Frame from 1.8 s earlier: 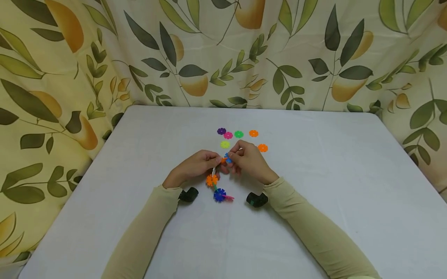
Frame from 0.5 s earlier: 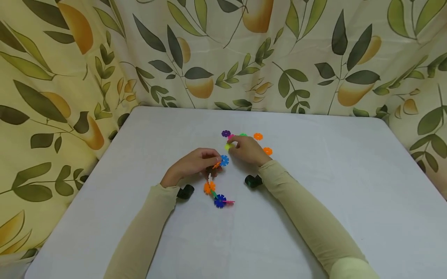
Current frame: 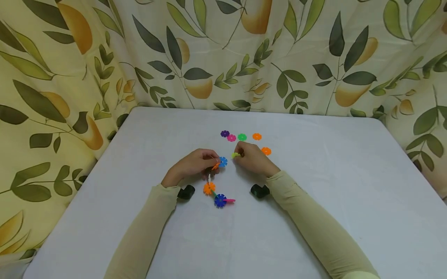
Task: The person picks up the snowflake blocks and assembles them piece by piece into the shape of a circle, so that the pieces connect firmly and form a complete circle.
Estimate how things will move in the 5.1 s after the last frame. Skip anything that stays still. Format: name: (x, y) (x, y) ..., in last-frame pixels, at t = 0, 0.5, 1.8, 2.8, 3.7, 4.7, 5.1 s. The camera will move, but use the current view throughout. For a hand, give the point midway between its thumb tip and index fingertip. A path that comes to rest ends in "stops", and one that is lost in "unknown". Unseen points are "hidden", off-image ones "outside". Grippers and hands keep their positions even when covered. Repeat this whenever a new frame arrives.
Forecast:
yellow snowflake block: (235, 155) (233, 159) (233, 163) (228, 159) (227, 161) stops
orange snowflake block: (266, 151) (266, 151) (266, 151) hidden (266, 151) (238, 161) (236, 162)
right hand: (243, 158) (239, 165) (239, 167) (265, 146) (274, 150) (245, 160) (244, 160)

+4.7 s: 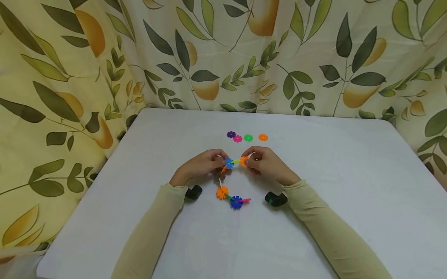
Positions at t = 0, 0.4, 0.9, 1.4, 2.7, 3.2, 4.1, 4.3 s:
yellow snowflake block: (236, 162) (234, 164) (234, 166) (233, 166) (227, 168) stops
orange snowflake block: (244, 161) (242, 162) (241, 164) (239, 165) (234, 164) (235, 165) (231, 161) (231, 161)
green snowflake block: (248, 138) (248, 138) (248, 138) (248, 138) (248, 137) (248, 141) (247, 151) (244, 153)
right hand: (251, 160) (250, 161) (249, 164) (246, 164) (255, 136) (257, 142) (254, 154) (252, 156)

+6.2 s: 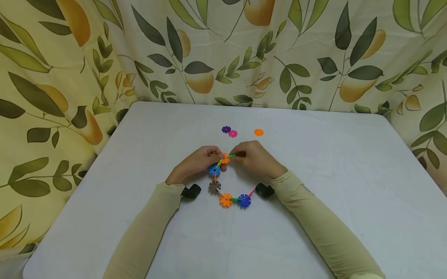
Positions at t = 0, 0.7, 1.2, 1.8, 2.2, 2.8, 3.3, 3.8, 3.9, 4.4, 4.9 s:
pink snowflake block: (233, 134) (233, 134) (232, 133) (238, 140) (240, 145) (238, 154) stops
right hand: (239, 159) (243, 136) (240, 134) (247, 140) (249, 142) (245, 151) (244, 152) (243, 151) (243, 151) (240, 154) (240, 146)

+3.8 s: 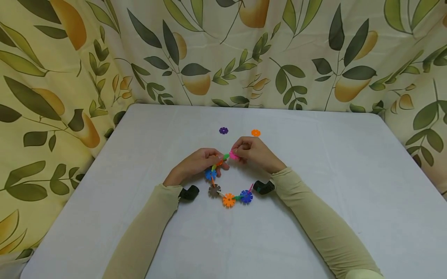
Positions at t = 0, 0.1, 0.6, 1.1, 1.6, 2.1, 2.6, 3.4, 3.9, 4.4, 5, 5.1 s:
chain of interlocked snowflake blocks: (214, 191) (215, 191) (214, 193) (215, 192) (216, 192) (216, 192) (216, 192) (213, 193) (220, 195) (225, 198) (231, 200) (232, 200)
yellow snowflake block: (214, 168) (214, 168) (212, 170) (213, 169) (212, 169) (213, 169) (212, 169) (208, 170) (212, 174) (214, 176) (218, 181) (218, 181)
purple snowflake block: (223, 130) (223, 130) (223, 130) (223, 130) (223, 130) (223, 130) (229, 136) (238, 154) (237, 154) (235, 157) stops
right hand: (240, 152) (240, 151) (237, 155) (237, 146) (235, 135) (231, 130) (237, 137) (245, 157) (243, 157) (242, 161) stops

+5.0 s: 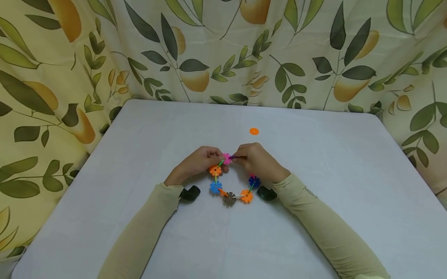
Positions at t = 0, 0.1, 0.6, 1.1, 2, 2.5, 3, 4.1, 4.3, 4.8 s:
purple snowflake block: (235, 157) (236, 157) (231, 159) (230, 159) (228, 159) (228, 159) (228, 158) (228, 158) (228, 158) (225, 155)
orange snowflake block: (254, 131) (254, 131) (254, 131) (252, 131) (255, 139) (256, 145) (248, 149) (236, 156) (235, 156) (231, 153)
right hand: (240, 162) (241, 161) (263, 130) (261, 130) (265, 138) (264, 143) (256, 147) (244, 155) (243, 155) (244, 150)

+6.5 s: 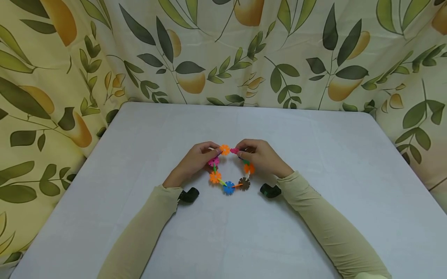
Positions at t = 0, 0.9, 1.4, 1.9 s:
yellow snowflake block: (222, 183) (219, 185) (218, 186) (217, 174)
orange snowflake block: (215, 177) (213, 178) (211, 179) (212, 167)
green snowflake block: (214, 169) (213, 170) (212, 171) (214, 159)
pink snowflake block: (214, 162) (213, 163) (212, 164) (217, 152)

